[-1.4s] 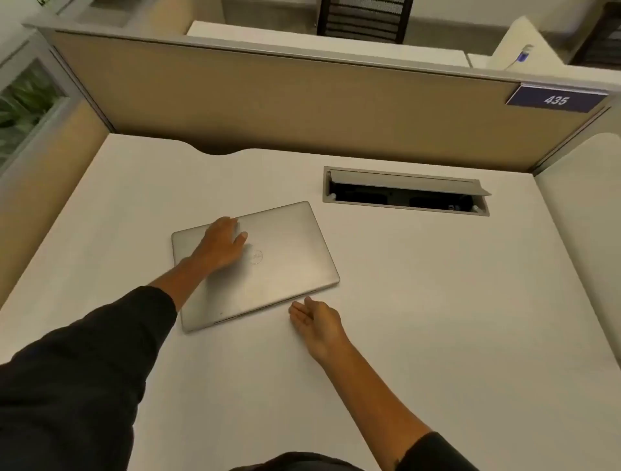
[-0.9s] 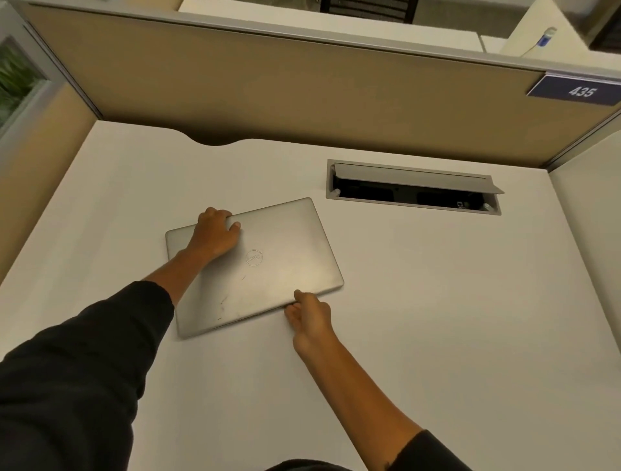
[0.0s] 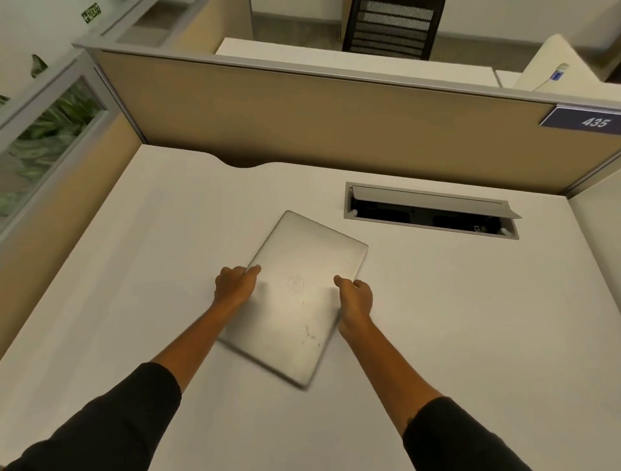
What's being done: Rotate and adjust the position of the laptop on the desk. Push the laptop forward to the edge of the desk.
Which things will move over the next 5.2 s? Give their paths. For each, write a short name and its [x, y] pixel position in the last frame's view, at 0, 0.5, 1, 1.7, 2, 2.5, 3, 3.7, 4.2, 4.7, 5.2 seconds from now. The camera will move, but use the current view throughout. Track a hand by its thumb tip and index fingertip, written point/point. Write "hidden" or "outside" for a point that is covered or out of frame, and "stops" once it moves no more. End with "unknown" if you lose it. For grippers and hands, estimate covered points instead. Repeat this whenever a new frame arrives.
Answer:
silver Dell laptop: [295, 287] [310, 297] [311, 298] [310, 299] [311, 298] [311, 299] [305, 304] [312, 309] [318, 310] stops
left hand: [254, 265]/[245, 276] [267, 299]/[259, 306] [265, 293]/[263, 300] [265, 244]/[261, 231] [268, 238]/[269, 225] [263, 243]/[268, 229] [245, 259]/[250, 242] [237, 294]/[233, 277] [242, 288]/[236, 288] [250, 250]/[247, 262] [273, 232]/[278, 250]
right hand: [338, 280]/[344, 286] [351, 264]/[355, 277] [356, 313]/[363, 317] [344, 384]/[363, 357] [344, 388]/[360, 351] [343, 389]/[360, 356] [359, 385]/[365, 350] [399, 355]/[389, 312] [405, 349]/[406, 315] [387, 358]/[389, 358] [385, 359]/[375, 360]

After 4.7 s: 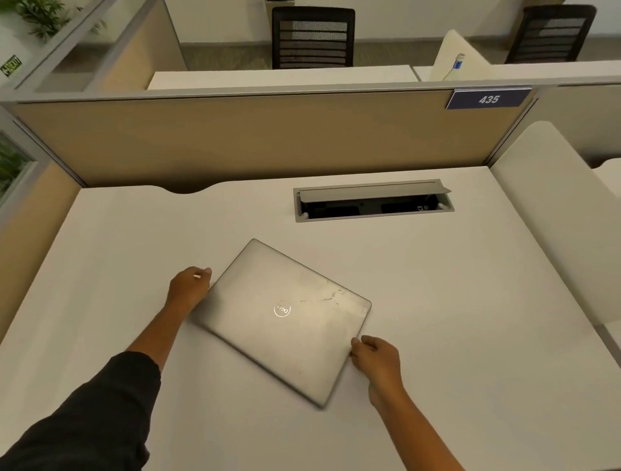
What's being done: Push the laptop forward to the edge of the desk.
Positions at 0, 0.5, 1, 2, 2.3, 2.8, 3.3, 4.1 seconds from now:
silver Dell laptop: [283, 313] [283, 311] [295, 300] [331, 265] stops
left hand: [207, 270]/[207, 282] [227, 248]/[237, 264] [226, 241]/[242, 265] [245, 231]/[273, 254] [244, 231]/[271, 255] [240, 234]/[267, 256] [240, 234]/[266, 256] [242, 235]/[253, 260]
right hand: [354, 342]/[358, 343] [352, 344]/[344, 347] [366, 297]/[361, 316] [390, 235]/[393, 255] [388, 237]/[391, 260] [386, 240]/[388, 262] [385, 242]/[389, 264] [382, 244]/[386, 263]

